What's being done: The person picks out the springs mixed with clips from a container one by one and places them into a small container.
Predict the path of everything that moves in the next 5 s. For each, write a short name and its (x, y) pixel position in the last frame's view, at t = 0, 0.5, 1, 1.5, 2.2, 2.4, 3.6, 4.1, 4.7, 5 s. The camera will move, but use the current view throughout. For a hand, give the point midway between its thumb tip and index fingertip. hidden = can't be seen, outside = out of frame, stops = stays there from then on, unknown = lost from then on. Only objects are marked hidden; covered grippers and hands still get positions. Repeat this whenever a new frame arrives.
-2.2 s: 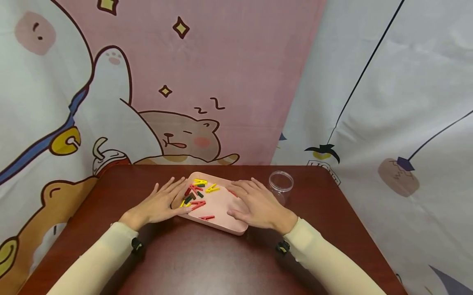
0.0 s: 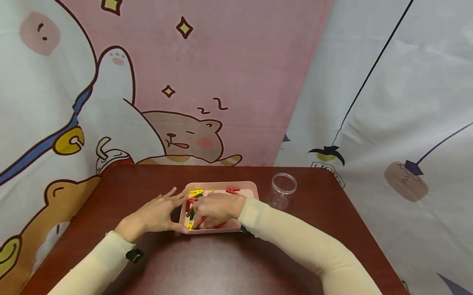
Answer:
small brown spring: hidden (207, 220) (209, 218) (212, 215) (229, 210) (233, 209) (262, 196) (275, 188) (282, 182) (284, 182)
right hand: (204, 230) (211, 229) (212, 227) (216, 219) (233, 212) (237, 211) (267, 197) (278, 190) (287, 184) (290, 182)

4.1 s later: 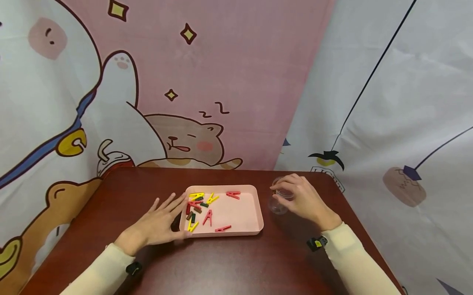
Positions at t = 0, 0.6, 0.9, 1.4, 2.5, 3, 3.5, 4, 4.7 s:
small brown spring: (276, 192) (282, 186) (284, 185) (284, 185) (281, 206) stops
right hand: (279, 194) (287, 188) (290, 186) (290, 186) (286, 185) (276, 187) (260, 191) (242, 196) (220, 204)

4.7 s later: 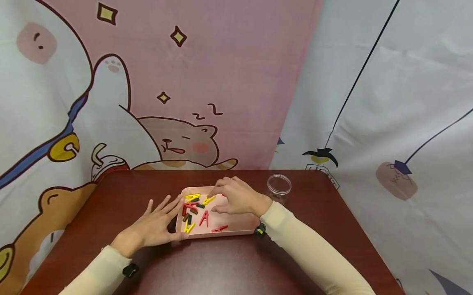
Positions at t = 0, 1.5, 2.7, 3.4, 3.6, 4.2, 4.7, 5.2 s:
small dark green spring: (189, 220) (189, 220) (191, 217) (193, 214) (196, 212) (204, 212) (213, 210) (222, 205)
right hand: (216, 204) (197, 221) (197, 223) (200, 221) (201, 218) (208, 215) (218, 214) (227, 209)

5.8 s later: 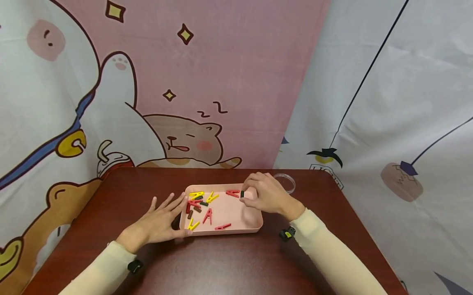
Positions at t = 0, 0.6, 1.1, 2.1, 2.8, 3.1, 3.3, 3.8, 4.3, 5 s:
small dark green spring: (242, 194) (260, 183) (273, 179) (277, 179) (280, 206) stops
right hand: (247, 197) (265, 186) (278, 182) (282, 183) (282, 181) (282, 181) (282, 181) (282, 181) (276, 182) (261, 186)

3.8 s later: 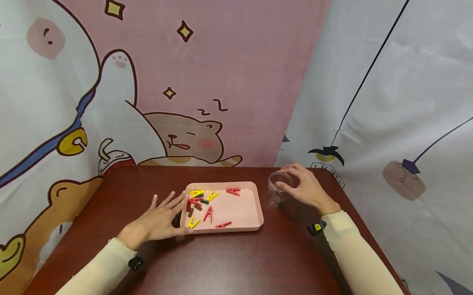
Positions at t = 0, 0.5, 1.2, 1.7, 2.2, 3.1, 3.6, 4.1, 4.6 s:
right hand: (282, 179) (276, 181) (261, 184) (246, 186) (232, 187) (212, 194) (201, 205) (199, 211) (193, 212)

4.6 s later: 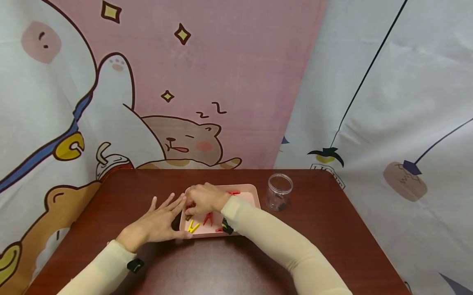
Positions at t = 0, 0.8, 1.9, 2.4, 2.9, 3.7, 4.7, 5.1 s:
small red spring: hidden hidden (201, 206) (212, 204) (231, 199) (248, 194) (268, 183) (275, 180)
right hand: (192, 215) (196, 215) (204, 207) (217, 206) (236, 202) (254, 195) (273, 186) (281, 183)

